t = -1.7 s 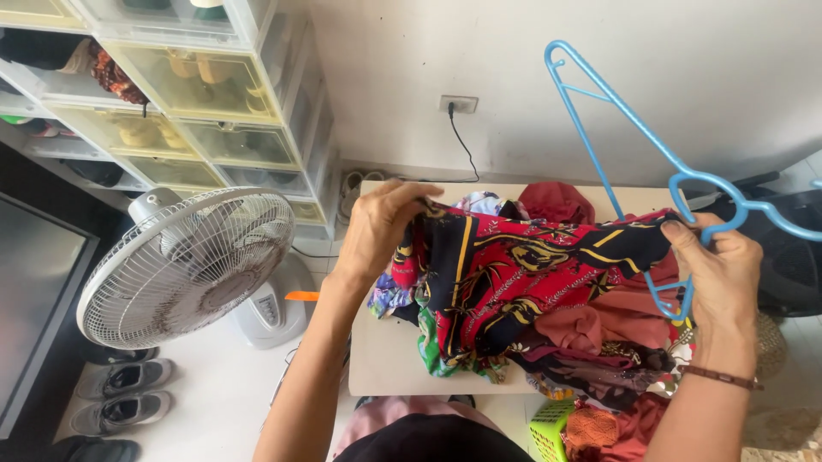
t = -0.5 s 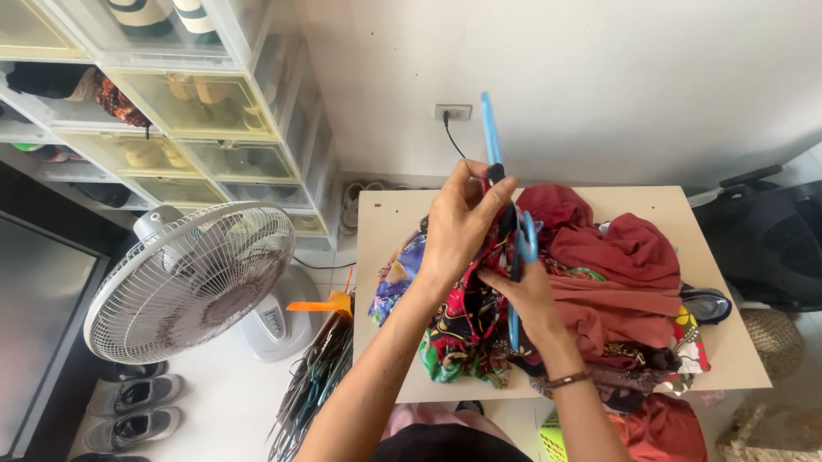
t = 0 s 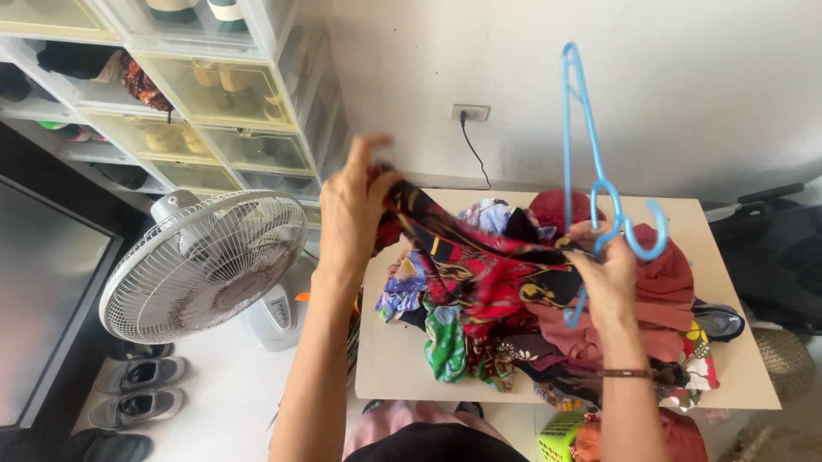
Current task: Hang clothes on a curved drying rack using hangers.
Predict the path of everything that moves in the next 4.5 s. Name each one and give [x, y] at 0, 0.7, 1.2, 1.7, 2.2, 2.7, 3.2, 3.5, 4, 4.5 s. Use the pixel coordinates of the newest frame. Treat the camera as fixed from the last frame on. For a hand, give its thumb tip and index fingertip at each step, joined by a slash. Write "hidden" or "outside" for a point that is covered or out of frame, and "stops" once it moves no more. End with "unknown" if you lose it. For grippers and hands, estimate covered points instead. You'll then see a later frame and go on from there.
red and black patterned shirt: [482, 269] [465, 274] [462, 271] [460, 271] [471, 265] [464, 268] [464, 264] [456, 258] [460, 255] [462, 248]
blue plastic hanger: [593, 212] [511, 249] [508, 238] [491, 230] [485, 197] [429, 205] [421, 201] [425, 191] [428, 188] [450, 175]
left hand: [394, 168]/[382, 149] [369, 216]/[370, 212] [364, 208]/[364, 202] [416, 211]/[416, 201] [441, 205]/[442, 189] [392, 214]/[390, 198] [382, 204]/[384, 189] [379, 193]/[384, 174] [384, 191]/[386, 173] [399, 172]/[402, 152]
right hand: [567, 252]/[576, 232] [543, 276]/[532, 254] [546, 258]/[536, 232] [519, 247]/[524, 236] [559, 223]/[550, 191] [599, 235]/[590, 226] [596, 233]/[597, 222] [593, 229]/[597, 218] [612, 201]/[614, 184] [593, 191]/[596, 189]

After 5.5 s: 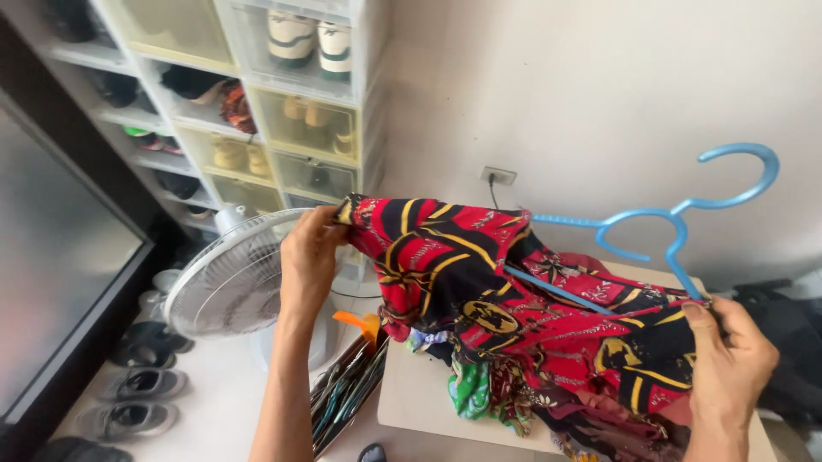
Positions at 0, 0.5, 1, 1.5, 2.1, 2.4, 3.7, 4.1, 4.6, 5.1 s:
red and black patterned shirt: [527, 308] outside outside outside hidden hidden hidden hidden hidden hidden
blue plastic hanger: [629, 250] outside outside outside hidden hidden hidden hidden hidden hidden
left hand: [338, 227]/[342, 212] outside/[457, 449] outside outside unknown
right hand: [687, 305]/[693, 298] [620, 377]/[623, 362] outside/[448, 461] outside unknown

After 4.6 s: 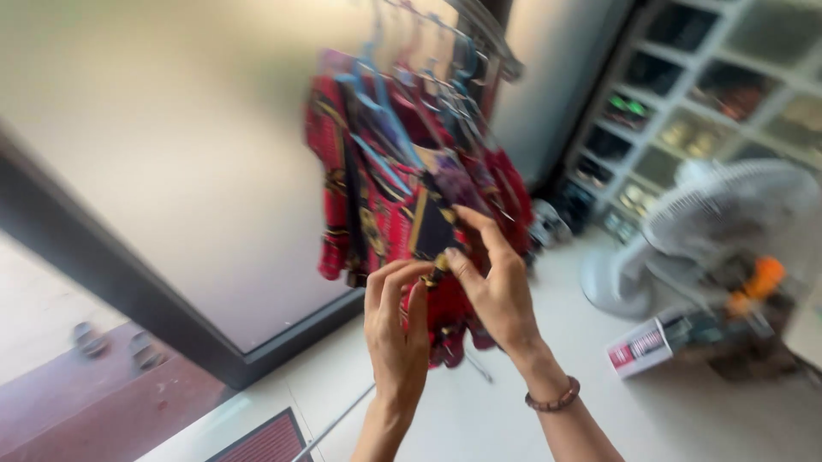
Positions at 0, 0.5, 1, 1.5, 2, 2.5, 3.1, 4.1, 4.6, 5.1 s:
red and black patterned shirt: [398, 231] [387, 305] hidden hidden hidden hidden hidden hidden hidden hidden
silver metal hanger: hidden hidden hidden hidden hidden hidden hidden hidden [739, 312] [767, 297]
left hand: [424, 285]/[425, 267] [612, 454]/[628, 444] outside outside outside outside outside [711, 328]/[711, 317] [724, 309]/[720, 308] [744, 298]/[733, 299]
right hand: [452, 246]/[462, 208] outside/[653, 438] outside outside outside outside outside [780, 369]/[780, 346] [779, 368]/[783, 350] [785, 370]/[789, 349]

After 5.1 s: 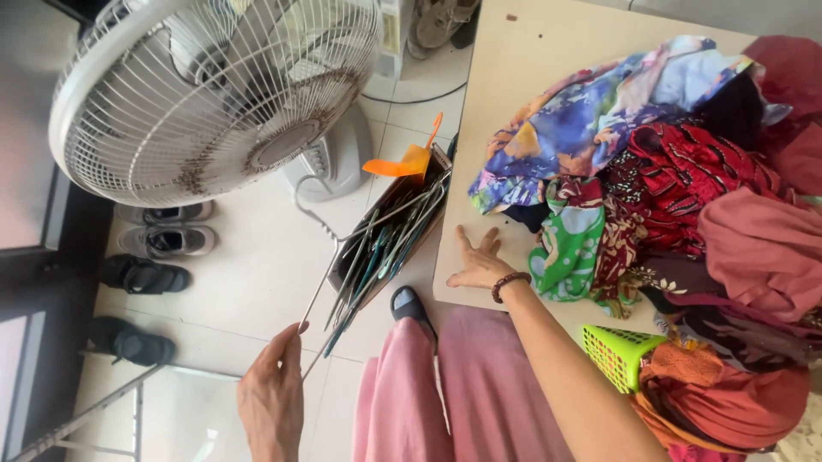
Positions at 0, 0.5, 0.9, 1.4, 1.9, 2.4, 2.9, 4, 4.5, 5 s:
salmon pink top: [764, 250] [764, 250] [764, 250] [764, 250] [781, 272] outside [738, 257] [776, 334] outside [745, 244]
silver metal hanger: [360, 257] [461, 215] [663, 325] outside outside outside outside outside outside outside
left hand: [293, 338]/[294, 327] [354, 316]/[357, 298] [530, 328]/[534, 313] [734, 271]/[761, 260] [742, 227]/[751, 208] outside outside outside [670, 177]/[719, 155] outside/[749, 197]
right hand: [450, 287]/[464, 224] [513, 256]/[544, 207] [644, 330]/[662, 292] outside/[821, 371] outside outside outside unknown

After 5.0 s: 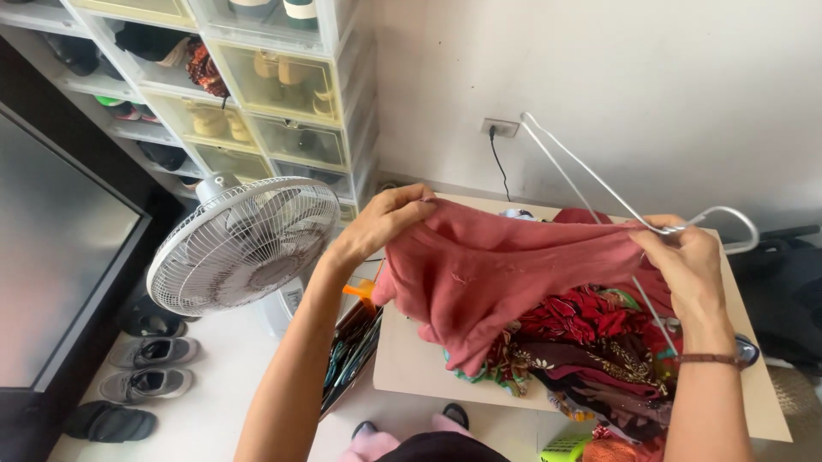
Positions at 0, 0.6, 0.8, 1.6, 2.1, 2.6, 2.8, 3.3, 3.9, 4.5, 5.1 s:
salmon pink top: [501, 272] [509, 272] [519, 264] [505, 281] [479, 286] [486, 291] [478, 300] [500, 289] [470, 278] [465, 273] [463, 271]
silver metal hanger: [636, 237] [626, 226] [641, 216] [648, 219] [602, 244] [566, 243] [540, 241] [533, 227] [425, 218] [408, 206] [395, 203]
left hand: [426, 208]/[424, 220] [405, 175]/[419, 191] [398, 171]/[412, 182] [394, 173]/[410, 185] [394, 198]/[393, 185] [439, 212]/[434, 207] [493, 221]/[487, 220] [504, 232]/[511, 219] [410, 212]/[406, 198] [390, 199]/[386, 184] [376, 192]/[371, 180]
right hand: [637, 235]/[636, 225] [648, 224]/[635, 216] [670, 217]/[655, 213] [677, 214]/[664, 212] [605, 253]/[601, 245] [565, 248]/[562, 245] [534, 247]/[533, 235] [549, 228]/[557, 198] [617, 226]/[615, 219] [616, 229]/[608, 219] [628, 219]/[618, 214]

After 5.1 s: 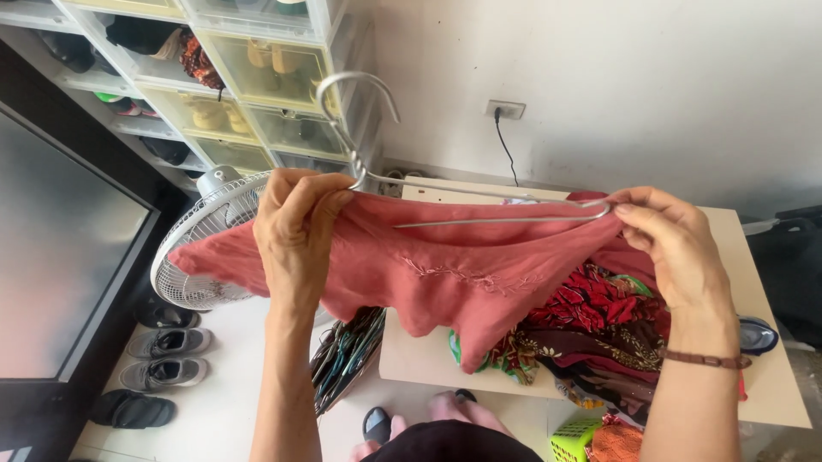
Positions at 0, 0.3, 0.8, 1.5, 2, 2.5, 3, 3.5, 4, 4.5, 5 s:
salmon pink top: [443, 269] [442, 269] [456, 274] [467, 287] [484, 275] [498, 289] [502, 288] [488, 277] [454, 316] outside outside
silver metal hanger: [372, 199] [391, 208] [399, 210] [453, 210] [556, 211] [568, 212] [555, 218] [471, 202] [417, 236] outside outside
left hand: [347, 189]/[341, 177] [365, 199]/[361, 185] [379, 203]/[373, 191] [420, 203]/[418, 187] [317, 229]/[322, 211] [378, 198]/[382, 169] [429, 214]/[429, 205] [356, 213]/[358, 201] [272, 308]/[270, 286] outside outside
right hand: [621, 209]/[612, 203] [614, 209]/[606, 202] [609, 219]/[600, 204] [516, 230]/[521, 198] [614, 224]/[612, 211] [624, 228]/[623, 216] [616, 227]/[616, 217] [655, 242]/[651, 222] [478, 218]/[467, 199] [210, 427]/[175, 417] outside

